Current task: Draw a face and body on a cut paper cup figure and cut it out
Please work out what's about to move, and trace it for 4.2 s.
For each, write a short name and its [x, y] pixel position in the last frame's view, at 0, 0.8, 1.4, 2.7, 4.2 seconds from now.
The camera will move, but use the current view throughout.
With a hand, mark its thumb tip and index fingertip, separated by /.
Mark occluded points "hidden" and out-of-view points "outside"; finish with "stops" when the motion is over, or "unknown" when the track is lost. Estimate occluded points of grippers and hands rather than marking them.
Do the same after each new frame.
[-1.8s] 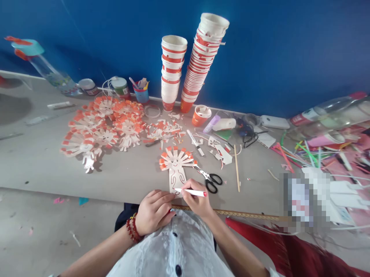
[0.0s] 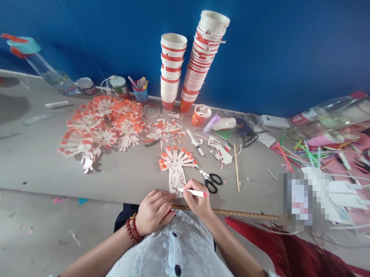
white marker with red end: [193, 192] [195, 192] [197, 190] [199, 188] [191, 176]
left hand: [174, 209]/[173, 209] [174, 209]/[173, 209] [174, 209]/[173, 210] [173, 209]/[174, 209] [170, 189]/[169, 190]
right hand: [186, 188]/[186, 195] [190, 187]/[190, 195] [191, 186]/[192, 194] [194, 184]/[193, 191] [184, 174]/[185, 179]

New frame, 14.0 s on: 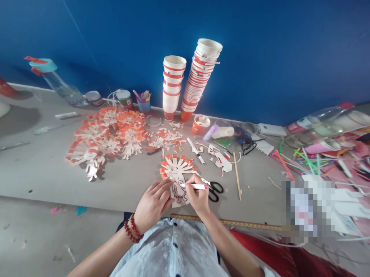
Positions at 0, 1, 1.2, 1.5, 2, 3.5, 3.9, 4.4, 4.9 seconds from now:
white marker with red end: [194, 185] [196, 184] [195, 185] [196, 184] [198, 185] [194, 194] stops
left hand: [173, 198]/[171, 201] [173, 198]/[171, 200] [173, 198]/[171, 200] [174, 199]/[171, 200] [173, 199]/[171, 200] [173, 207]/[170, 209] stops
right hand: [189, 182]/[189, 190] [190, 181]/[190, 188] [190, 181]/[190, 188] [189, 181]/[190, 187] [192, 182]/[192, 188] [187, 191]/[188, 196] stops

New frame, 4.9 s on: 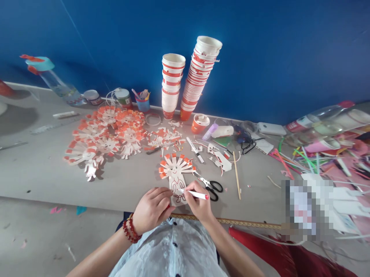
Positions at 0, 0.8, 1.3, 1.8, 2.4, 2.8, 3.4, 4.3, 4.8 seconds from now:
white marker with red end: [194, 193] [193, 193] [196, 194] [205, 197] [199, 194] [202, 196] [203, 192] [198, 187] [197, 187]
left hand: [173, 206]/[171, 208] [173, 206]/[170, 208] [173, 206]/[171, 208] [172, 207]/[172, 208] [172, 207]/[171, 208] [171, 205]/[171, 208] [171, 207]/[171, 210] [172, 209]/[171, 211] [172, 212]/[171, 215]
right hand: [186, 190]/[187, 196] [186, 190]/[187, 196] [188, 190]/[189, 196] [197, 192]/[197, 199] [192, 190]/[192, 194] [195, 191]/[196, 198] [197, 187]/[197, 192] [192, 184]/[192, 189] [191, 182]/[191, 188]

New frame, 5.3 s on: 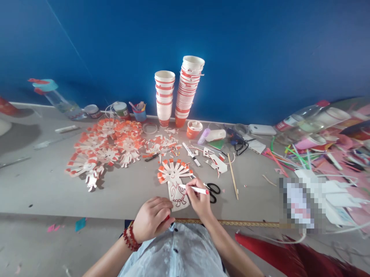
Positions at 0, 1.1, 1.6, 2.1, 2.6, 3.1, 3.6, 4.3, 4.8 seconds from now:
white marker with red end: [194, 189] [201, 212] [198, 224] [197, 230] [196, 226] [196, 226] [194, 231] [201, 228] [206, 225]
left hand: [172, 216]/[171, 219] [175, 218]/[172, 216] [183, 228]/[175, 223] [176, 234]/[173, 227] [176, 224]/[174, 227] [174, 216]/[173, 224] [175, 218]/[174, 228] [180, 223]/[186, 221] [178, 212]/[186, 203]
right hand: [188, 186]/[188, 191] [194, 206]/[195, 213] [188, 218]/[190, 227] [181, 227]/[180, 233] [183, 222]/[182, 230] [183, 222]/[182, 229] [178, 227]/[182, 236] unknown

